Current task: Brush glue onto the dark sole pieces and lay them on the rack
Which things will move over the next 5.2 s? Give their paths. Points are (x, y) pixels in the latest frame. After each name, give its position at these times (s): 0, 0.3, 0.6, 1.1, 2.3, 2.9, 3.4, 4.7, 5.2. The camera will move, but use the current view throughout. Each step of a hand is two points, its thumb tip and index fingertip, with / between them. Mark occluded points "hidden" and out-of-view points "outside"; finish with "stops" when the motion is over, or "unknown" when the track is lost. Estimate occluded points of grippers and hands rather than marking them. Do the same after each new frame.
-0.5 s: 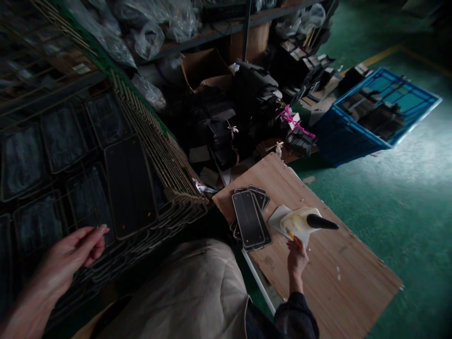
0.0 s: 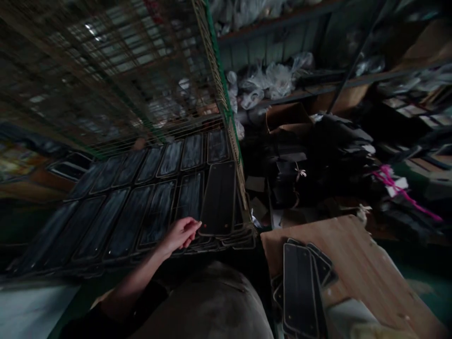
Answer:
yellow-handled glue brush: hidden hidden (255, 201) (216, 165) (209, 161) (193, 190) (199, 189) (212, 198) (211, 180)
left hand: (204, 221)/(198, 228) (199, 223)/(193, 230) (193, 221)/(192, 226) (190, 224)/(191, 225) stops

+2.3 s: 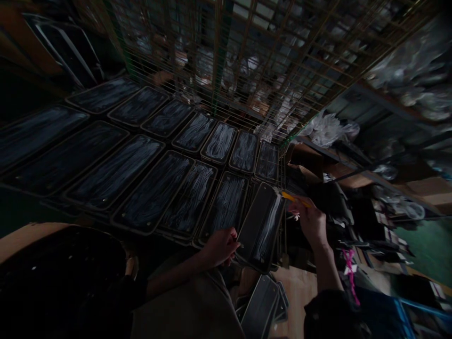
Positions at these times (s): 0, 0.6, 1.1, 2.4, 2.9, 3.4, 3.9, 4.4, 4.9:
yellow-handled glue brush: (292, 198) (277, 224) (269, 218) (298, 250) (285, 217) (287, 203) (281, 253) (286, 278) (288, 227)
right hand: (298, 202)/(293, 198) (291, 233)/(282, 225) (277, 227)/(272, 219) (313, 262)/(304, 251) (293, 224)/(288, 217) (288, 210)/(285, 204) (286, 268)/(280, 256) (296, 306)/(288, 288) (293, 235)/(286, 226)

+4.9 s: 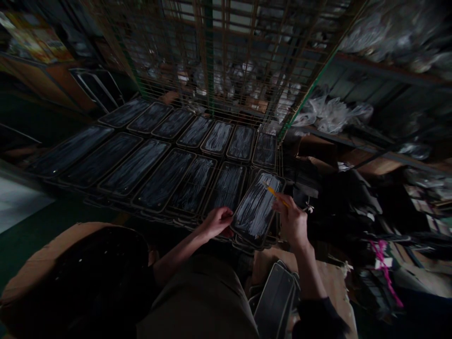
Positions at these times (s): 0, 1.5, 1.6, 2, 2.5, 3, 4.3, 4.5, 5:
yellow-handled glue brush: (276, 195) (320, 269) (350, 306) (303, 322) (297, 293) (280, 335) (284, 298) (296, 284) (271, 314)
dark rectangular sole piece: (257, 206) (199, 184) (199, 184) (199, 184) hidden hidden hidden hidden hidden
left hand: (237, 218)/(233, 216) (173, 206)/(171, 202) unknown
right hand: (280, 200)/(275, 195) (344, 300)/(335, 283) (375, 337)/(363, 319) outside/(304, 331) (296, 308)/(294, 296) outside (291, 304)/(285, 301) (298, 295)/(296, 289) (272, 332)/(270, 318)

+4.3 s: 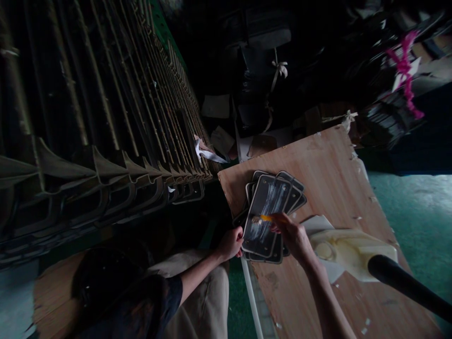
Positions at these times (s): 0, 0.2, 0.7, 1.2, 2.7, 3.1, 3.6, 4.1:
yellow-handled glue brush: (266, 218) (278, 192) (256, 244) (287, 222) (286, 209) (265, 236) (283, 247) (279, 259)
right hand: (276, 222)/(270, 219) (283, 205)/(280, 198) (261, 264)/(255, 251) (293, 243)/(289, 234) (291, 226)/(288, 218) (271, 254)/(266, 243) (289, 266)/(286, 257) (286, 274)/(283, 264)

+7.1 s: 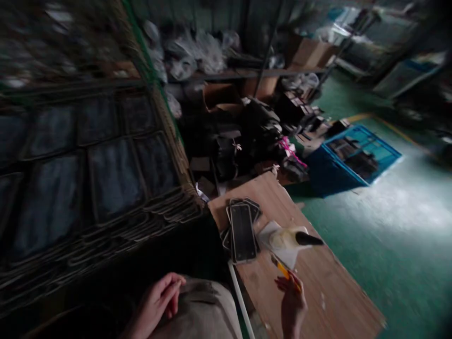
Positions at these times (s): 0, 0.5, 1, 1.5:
yellow-handled glue brush: hidden (294, 251) (286, 244) (286, 244)
left hand: (182, 280)/(186, 287) (205, 308)/(196, 324) (192, 309)/(187, 320) (194, 311)/(189, 321)

